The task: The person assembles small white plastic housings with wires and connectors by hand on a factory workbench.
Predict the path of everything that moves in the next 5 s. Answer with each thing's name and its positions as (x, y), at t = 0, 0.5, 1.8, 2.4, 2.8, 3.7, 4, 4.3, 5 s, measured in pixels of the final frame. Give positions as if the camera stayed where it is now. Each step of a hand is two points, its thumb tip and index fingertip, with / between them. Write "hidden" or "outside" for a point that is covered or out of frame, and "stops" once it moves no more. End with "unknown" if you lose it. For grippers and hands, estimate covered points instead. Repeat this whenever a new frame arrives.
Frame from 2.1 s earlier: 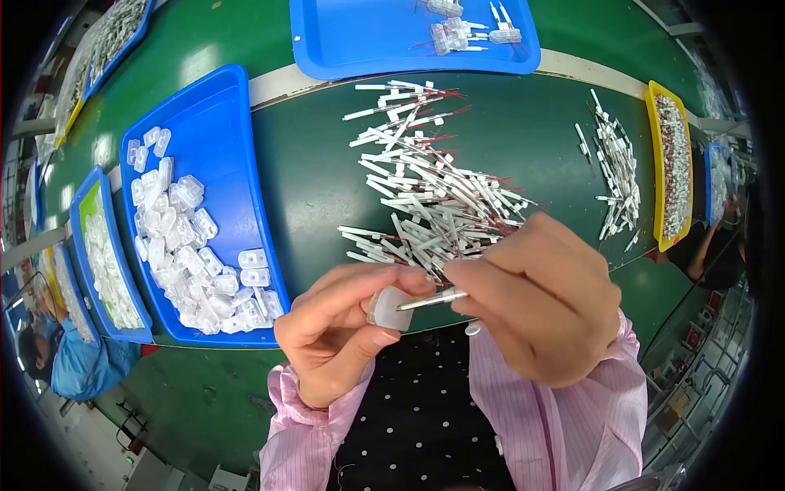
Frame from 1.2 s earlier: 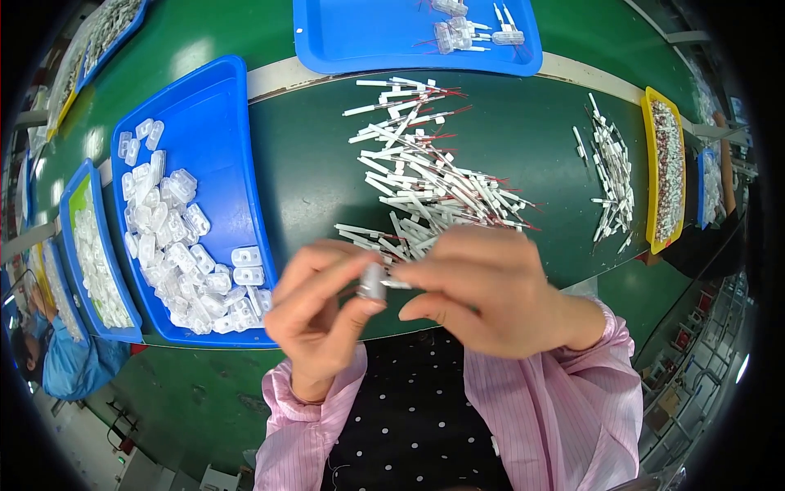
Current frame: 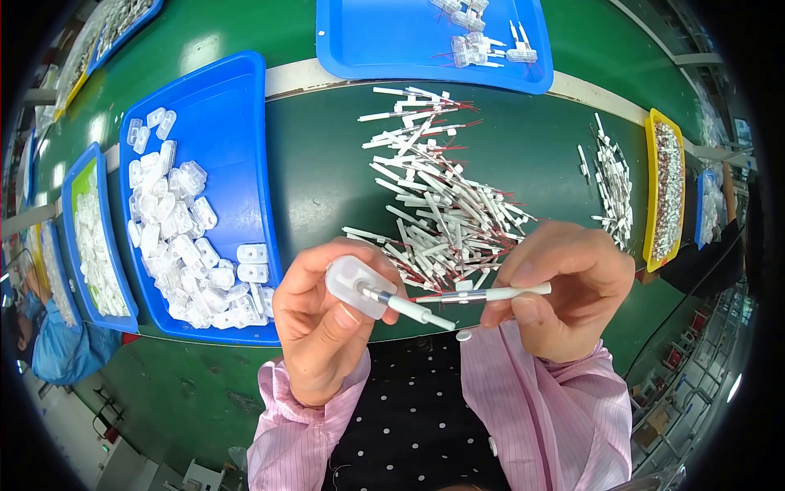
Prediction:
translucent white plastic housing: (359, 286) (376, 290) (376, 281) (473, 16) (415, 34) stops
white sleeved wire connector: (415, 311) (421, 307) (437, 288) outside (394, 15) stops
white sleeved connector with red wire: (491, 295) (459, 311) (457, 287) outside (403, 12) stops
translucent white plastic housing: hidden hidden hidden hidden (205, 204) (358, 285) (392, 302) (403, 314) (402, 308)
white sleeved wire connector: hidden hidden hidden hidden hidden (574, 205) (534, 315) (525, 310) (489, 337)
left hand: (351, 306)/(360, 246) (372, 309)/(366, 248) (391, 300)/(371, 261) (210, 218)/(196, 213) (218, 213)/(209, 221) (347, 306)/(369, 255) (378, 320)/(413, 279) (402, 322)/(407, 273) (393, 310)/(414, 278)
right hand: (505, 303)/(519, 273) (468, 328)/(466, 320) (413, 294)/(416, 274) outside/(490, 6) (466, 138)/(467, 137) (569, 202)/(572, 187) (526, 330)/(546, 298) (502, 327)/(535, 293) (465, 352)/(507, 324)

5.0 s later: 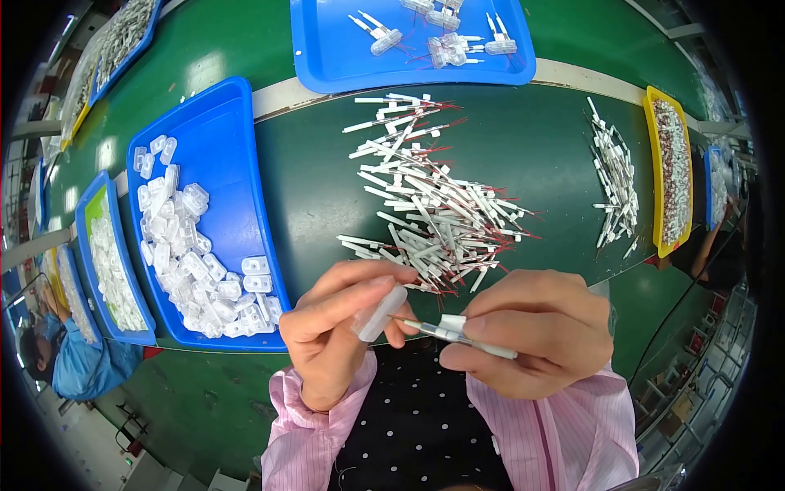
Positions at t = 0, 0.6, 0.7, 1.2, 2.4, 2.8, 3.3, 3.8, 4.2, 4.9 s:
translucent white plastic housing: (380, 312) (384, 297) (385, 300) (388, 299) (320, 254) (358, 278) (358, 286) (359, 285) (372, 293) (379, 285)
white sleeved wire connector: (464, 339) (425, 299) (417, 298) (407, 303) (339, 255) (390, 296) (412, 292) (412, 287) (426, 312) (428, 290)
white sleeved connector with red wire: hidden hidden hidden hidden (481, 164) (483, 260) (466, 323) (449, 348) (446, 298) (443, 289)
left hand: (374, 315)/(389, 283) (391, 323)/(381, 266) (396, 328)/(389, 273) (397, 330)/(389, 282) (305, 268)/(313, 216) (350, 296)/(360, 246) (363, 314)/(352, 253) (365, 317)/(351, 250) (377, 320)/(363, 258) (384, 300)/(363, 257)
right hand: (443, 354)/(478, 325) (436, 317)/(455, 297) (432, 310)/(442, 294) (423, 309)/(434, 309) (466, 176)/(470, 163) (466, 276)/(471, 245) (440, 319)/(459, 300) (436, 342)/(458, 318) (426, 302)/(425, 288) (407, 294)/(412, 275)

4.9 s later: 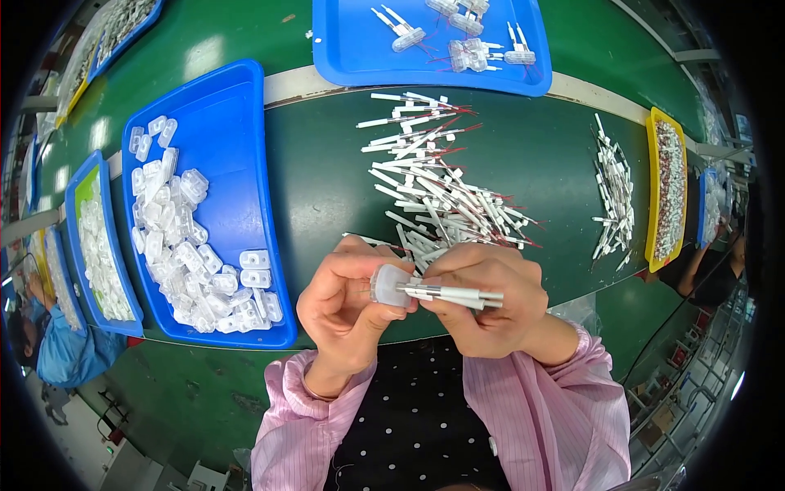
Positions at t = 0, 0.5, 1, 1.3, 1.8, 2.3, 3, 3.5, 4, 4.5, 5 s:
translucent white plastic housing: (391, 286) (360, 266) (433, 45) (463, 3) (447, 5) (447, 5) hidden hidden hidden hidden hidden
white sleeved wire connector: (444, 295) (417, 266) (479, 35) (486, 1) hidden hidden hidden hidden hidden hidden hidden
white sleeved connector with red wire: (460, 293) (437, 260) (477, 18) outside hidden hidden hidden hidden hidden hidden hidden
translucent white plastic housing: (254, 259) (254, 259) (251, 263) (249, 266) (245, 272) (399, 284) (396, 282) (418, 292) (419, 296) (408, 287) (415, 301)
white sleeved wire connector: hidden hidden hidden hidden (598, 133) (569, 203) (460, 293) (477, 313) (469, 311) (451, 308) (441, 306)
left hand: (400, 303)/(380, 258) (369, 291)/(355, 251) (260, 262)/(243, 226) (254, 274)/(256, 247) (248, 272)/(227, 244) (384, 306)/(385, 235) (389, 299)/(381, 248) (353, 282)/(403, 251) (390, 299)/(426, 262) (395, 297)/(411, 246) (404, 318)/(404, 260)
right hand: (422, 297)/(431, 279) (403, 272)/(400, 257) (466, 55)/(469, 67) outside/(493, 4) (605, 145)/(604, 137) (582, 207)/(573, 186) (481, 307)/(485, 292) (491, 336)/(499, 315) (487, 327)/(501, 312) (479, 320)/(481, 305) (467, 321)/(458, 302)

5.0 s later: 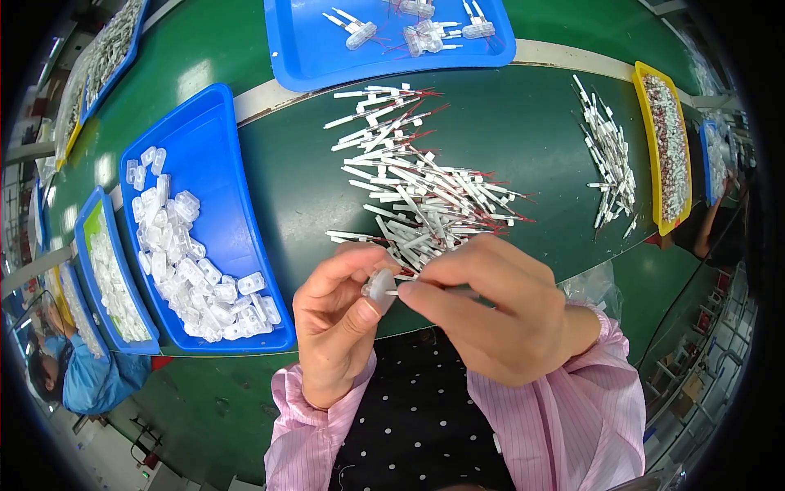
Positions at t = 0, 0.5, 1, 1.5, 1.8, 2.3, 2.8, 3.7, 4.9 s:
translucent white plastic housing: (380, 288) (391, 274) (393, 282) (396, 287) (398, 289) (275, 247) (322, 262) (352, 280) (365, 272)
white sleeved wire connector: (411, 292) (421, 264) (414, 276) (414, 283) (414, 286) (309, 227) (352, 263) (410, 288) (424, 274)
white sleeved connector with red wire: hidden hidden hidden hidden hidden hidden (474, 267) (443, 296) (438, 265)
left hand: (374, 307)/(370, 249) (385, 290)/(380, 250) (401, 303)/(386, 255) (406, 294)/(397, 264) (405, 296)/(399, 268) (276, 261)/(261, 234) (319, 288)/(321, 228) (369, 310)/(350, 255) (378, 294)/(356, 255)
right hand: (444, 306)/(423, 286) (442, 264)/(432, 250) (440, 269)/(442, 270) (439, 282)/(437, 274) (436, 284)/(435, 278) (426, 205)/(435, 196) (460, 273)/(460, 250) (421, 300)/(421, 277) (403, 280)/(400, 260)

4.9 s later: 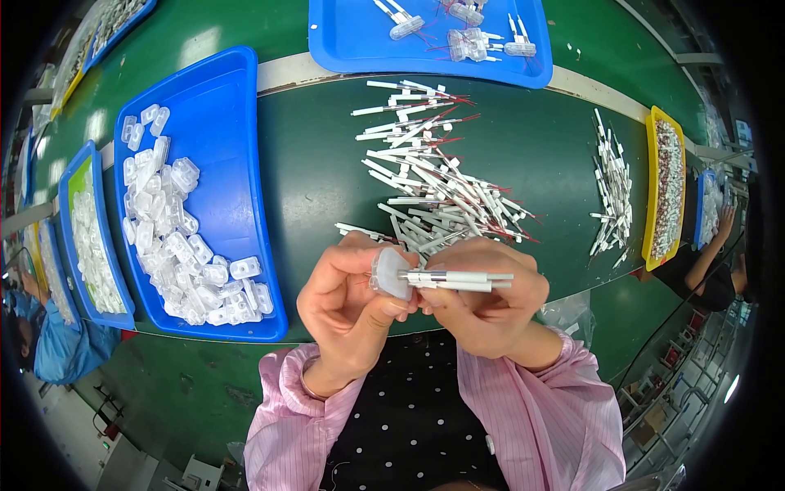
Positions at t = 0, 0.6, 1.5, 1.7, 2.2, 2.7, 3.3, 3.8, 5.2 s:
translucent white plastic housing: (391, 274) outside hidden hidden hidden hidden hidden hidden hidden
white sleeved wire connector: (451, 284) outside hidden hidden hidden hidden hidden hidden hidden
white sleeved connector with red wire: (466, 276) outside hidden hidden hidden hidden hidden hidden hidden
translucent white plastic housing: hidden hidden (251, 276) (316, 286) (392, 303) (395, 318) (399, 318) (411, 308) (330, 245)
white sleeved wire connector: hidden hidden (589, 115) (607, 106) (508, 315) (493, 321) (489, 338) (452, 302) (374, 235)
left hand: (402, 298)/(383, 255) (188, 216)/(182, 196) (248, 307)/(247, 242) (308, 313)/(301, 226) (379, 330)/(395, 263) (390, 341)/(394, 268) (394, 346)/(417, 284) (417, 332)/(416, 278) (335, 266)/(327, 220)
right hand: (427, 286)/(431, 266) outside (595, 122)/(600, 118) (608, 114)/(611, 110) (538, 299)/(555, 286) (518, 328)/(526, 319) (516, 353)/(523, 345) (470, 310)/(482, 289) (466, 173)/(461, 167)

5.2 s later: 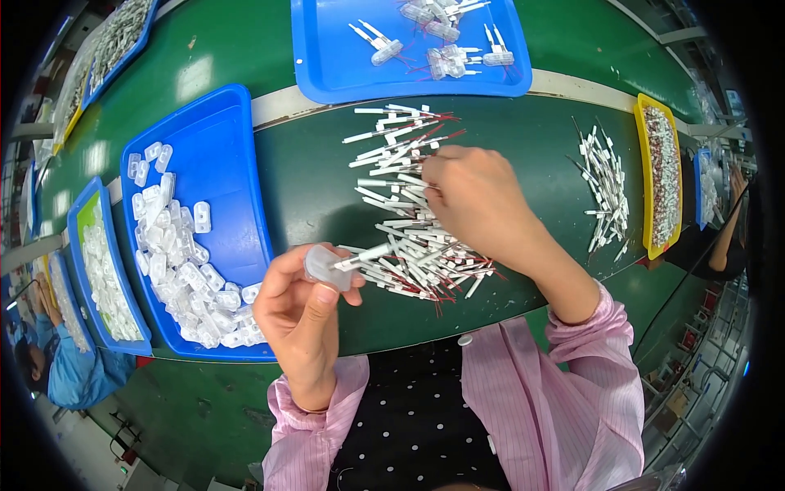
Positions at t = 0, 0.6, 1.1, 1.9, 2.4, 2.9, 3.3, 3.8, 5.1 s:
translucent white plastic housing: (329, 268) (374, 287) (377, 291) (382, 292) (384, 294) (434, 33) (418, 31) hidden hidden
white sleeved wire connector: (365, 257) (417, 293) (429, 294) (441, 298) (439, 299) (467, 20) (443, 15) hidden hidden
white sleeved connector with red wire: hidden (492, 273) (487, 316) (459, 294) (452, 296) (466, 10) (439, 8) hidden hidden
translucent white plastic housing: hidden hidden hidden hidden hidden hidden hidden (307, 287) (391, 309)
left hand: (332, 286)/(323, 245) (380, 309)/(377, 258) (383, 317)/(376, 266) (388, 316)/(377, 272) (398, 314)/(378, 276) (249, 245)/(223, 216) (204, 226)/(200, 204) (290, 306)/(289, 243) (373, 317)/(389, 265)
right hand: (453, 187)/(447, 183) (465, 292)/(475, 263) (452, 319)/(474, 291) (431, 305)/(424, 291) (408, 306)/(419, 292) (459, 39)/(458, 47) (511, 64)/(512, 62) (618, 139)/(618, 136) (492, 312)/(488, 290)

